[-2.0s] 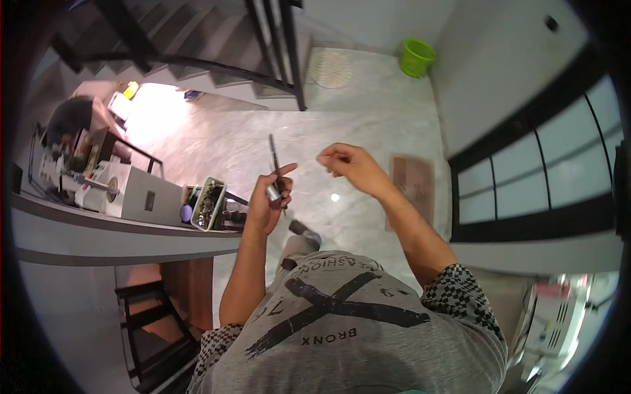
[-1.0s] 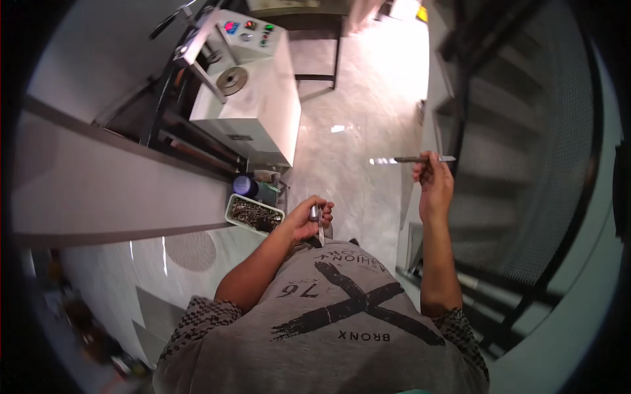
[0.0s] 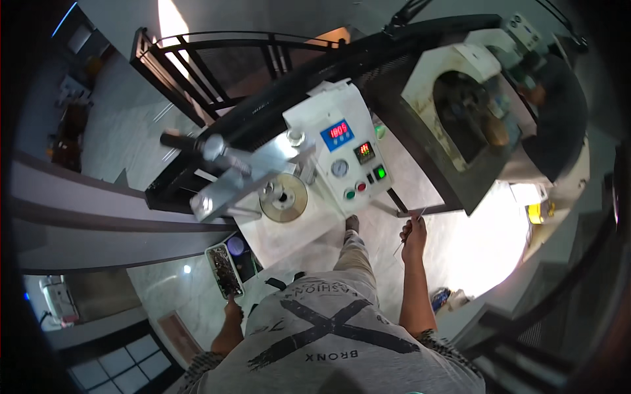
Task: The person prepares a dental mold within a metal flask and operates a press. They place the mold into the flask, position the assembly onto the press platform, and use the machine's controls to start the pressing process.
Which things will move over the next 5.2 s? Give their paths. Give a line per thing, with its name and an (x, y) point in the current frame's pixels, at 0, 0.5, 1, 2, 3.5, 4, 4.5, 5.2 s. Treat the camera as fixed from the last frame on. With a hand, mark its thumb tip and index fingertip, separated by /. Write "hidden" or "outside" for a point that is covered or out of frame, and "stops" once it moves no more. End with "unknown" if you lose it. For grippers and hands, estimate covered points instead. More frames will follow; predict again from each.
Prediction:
double-ended metal spatula: (409, 232) (394, 189) (404, 171) (398, 163) (396, 168) (374, 177) (388, 185) (328, 197)
dark-handled knife: (265, 302) (266, 315) (266, 327) (267, 331) (262, 320) (268, 322) (263, 304) (266, 317)
left hand: (233, 291)/(237, 302) (265, 320)/(271, 321) (260, 319)/(269, 326) (260, 324)/(269, 330) (259, 312)/(267, 321) (264, 315)/(273, 324) (260, 299)/(269, 308) (262, 312)/(272, 320)
right hand: (416, 211)/(411, 210) (395, 195)/(394, 194) (402, 184)/(397, 174) (382, 171)/(394, 164) (370, 186)/(395, 169) (352, 196)/(376, 176) (378, 186)/(377, 187) (333, 194)/(325, 191)

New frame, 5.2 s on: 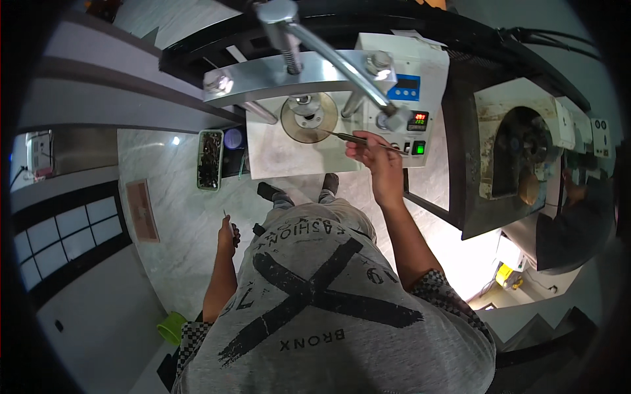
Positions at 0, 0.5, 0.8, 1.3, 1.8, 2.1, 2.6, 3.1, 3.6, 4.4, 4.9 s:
double-ended metal spatula: (359, 141) (344, 134) (336, 131) (325, 119) (349, 128) (328, 122) (235, 198) (197, 228) (222, 229) (175, 241) (169, 239)
dark-handled knife: (229, 222) (225, 245) (223, 241) (209, 226) (208, 229) (206, 225) (206, 220) (207, 213) (192, 221) (176, 230) (172, 231)
shiny metal cylinder: hidden hidden hidden hidden hidden hidden hidden (197, 236) (221, 236) (177, 37) (165, 50)
left hand: (227, 216)/(233, 228) (224, 238)/(231, 249) (222, 234)/(228, 246) (209, 218)/(214, 230) (207, 221)/(213, 233) (205, 215)/(211, 227) (235, 213)/(245, 194) (199, 222)/(217, 215) (222, 221)/(235, 212) (172, 233)/(181, 229) (168, 233)/(178, 232)
right hand: (366, 140)/(359, 133) (322, 113)/(332, 114) (365, 127)/(348, 132) (335, 112)/(333, 116) (353, 121)/(341, 116) (329, 121)/(320, 117) (253, 205)/(242, 194) (220, 238)/(218, 226) (224, 226)/(229, 223) (189, 37)/(204, 23) (180, 47)/(200, 21)

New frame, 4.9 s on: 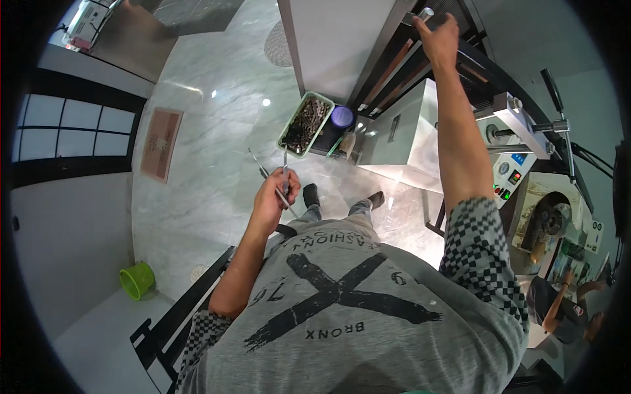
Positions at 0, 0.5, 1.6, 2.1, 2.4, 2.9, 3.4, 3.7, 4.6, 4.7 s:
double-ended metal spatula: (273, 184) (320, 190) (372, 189) (387, 184) (371, 184) (383, 187) (462, 168) (468, 159) (484, 191) (486, 182)
dark-handled knife: (285, 175) (330, 172) (342, 182) (346, 183) (346, 184) (348, 180) (360, 176) (326, 162) (323, 144) (323, 144)
left hand: (279, 176)/(290, 180) (322, 175)/(330, 178) (338, 186)/(338, 193) (341, 189)/(338, 196) (340, 189)/(338, 198) (340, 184)/(342, 196) (353, 176)/(358, 177) (324, 164)/(324, 164) (291, 139)/(282, 129) (287, 145)/(279, 136)
right hand: (411, 18)/(436, 16) (332, 184)/(333, 185) (369, 195)/(370, 180) (382, 194)/(381, 175) (378, 194)/(377, 175) (383, 190)/(384, 181) (459, 169)/(462, 160) (466, 165)/(469, 157) (480, 194)/(482, 188) (484, 184)/(486, 177)

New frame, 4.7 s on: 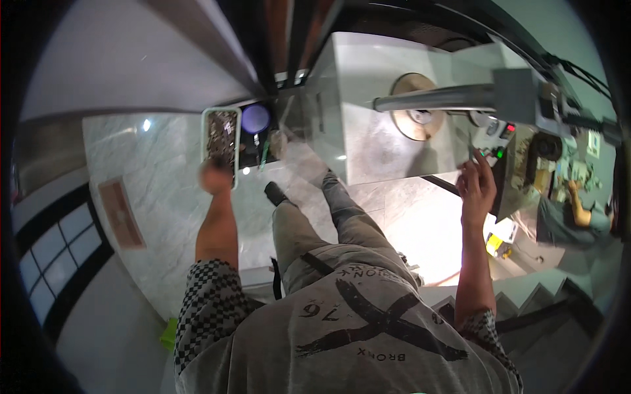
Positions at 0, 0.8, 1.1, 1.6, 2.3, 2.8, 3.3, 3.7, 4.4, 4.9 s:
double-ended metal spatula: (471, 161) (431, 121) (404, 149) (416, 151) (381, 161) (412, 154) (391, 168) (393, 193) (375, 174) (366, 173)
black cloth scrap: (217, 164) (285, 168) (337, 148) (346, 154) (380, 149) (369, 163) (379, 157) (382, 159) (367, 159) (359, 160)
small round metal puck: hidden (425, 114) (398, 147) (398, 147) (390, 139) (390, 136) (383, 143) (388, 144) (361, 148) (356, 147)
left hand: (223, 167)/(210, 162) (281, 164)/(272, 156) (327, 148)/(318, 138) (334, 154)/(323, 138) (366, 141)/(356, 147) (357, 153)/(343, 145) (371, 147)/(360, 140) (367, 152)/(356, 140) (354, 157)/(346, 144) (343, 157)/(344, 143)
right hand: (470, 165)/(471, 151) (427, 122)/(424, 111) (402, 154)/(401, 139) (412, 150)/(413, 145) (382, 167)/(382, 160) (411, 161)/(412, 150) (391, 176)/(393, 164) (395, 202)/(395, 191) (374, 191)/(378, 169) (368, 185)/(368, 164)

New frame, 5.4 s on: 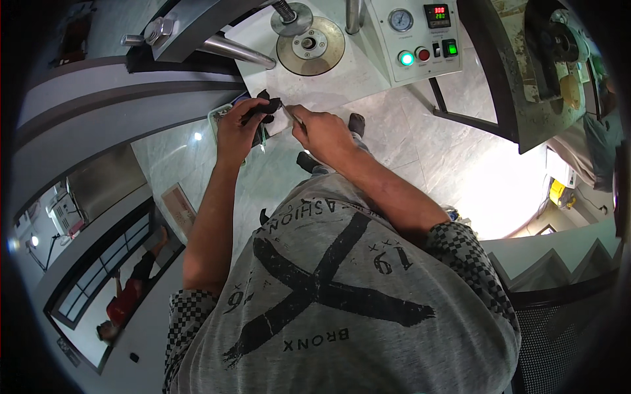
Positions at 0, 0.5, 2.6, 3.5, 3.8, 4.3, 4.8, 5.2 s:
double-ended metal spatula: (295, 118) (295, 118) (293, 118) (285, 120) (286, 119) (291, 122) (295, 119) (309, 116)
black cloth scrap: (261, 108) (261, 109) (254, 116) (261, 114) (267, 114) (268, 113) (269, 108) (289, 102)
small round metal puck: (276, 102) (276, 104) (271, 106) (272, 105) (276, 104) (278, 105) (280, 101) (301, 97)
left hand: (263, 115)/(266, 102) (259, 116)/(264, 103) (266, 114)/(256, 108) (263, 115)/(255, 109) (268, 115)/(261, 109) (271, 116)/(264, 112) (272, 112)/(266, 102) (293, 104)/(289, 100)
right hand: (297, 127)/(294, 112) (295, 126)/(291, 110) (296, 131)/(296, 113) (291, 133)/(293, 116) (293, 134)/(297, 117) (291, 138)/(296, 119) (293, 137)/(300, 118) (306, 130)/(314, 114)

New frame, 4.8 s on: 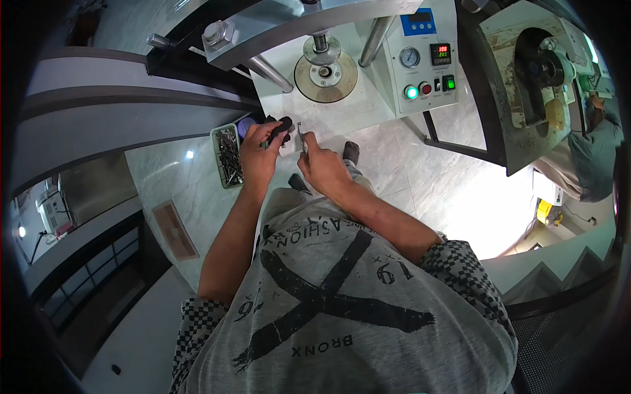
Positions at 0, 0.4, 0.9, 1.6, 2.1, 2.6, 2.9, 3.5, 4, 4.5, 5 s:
double-ended metal spatula: (303, 144) (316, 142) (318, 137) (315, 140) (312, 146) (312, 139) (312, 136) (317, 136) (321, 137) (319, 147) (308, 140)
black cloth scrap: (279, 131) (299, 127) (297, 127) (290, 132) (293, 130) (288, 128) (249, 127) (225, 161) (191, 367) (230, 138) (290, 114)
small round metal puck: (290, 125) (310, 123) (306, 123) (302, 126) (305, 125) (302, 123) stops
left hand: (282, 136)/(277, 125) (302, 129)/(298, 125) (301, 128)/(296, 125) (294, 132)/(288, 130) (298, 134)/(300, 123) (287, 136)/(285, 126) (255, 125)/(252, 119) (255, 175)/(227, 153) outside (249, 145)/(247, 140) (294, 117)/(288, 104)
right hand: (301, 160)/(307, 143) (312, 154)/(320, 140) (313, 152)/(322, 137) (312, 152)/(319, 137) (309, 155)/(316, 141) (310, 147)/(314, 140) (313, 147)/(318, 139) (330, 140)/(328, 135) (327, 142)/(326, 138) (316, 149)/(321, 148) (306, 145)/(313, 142)

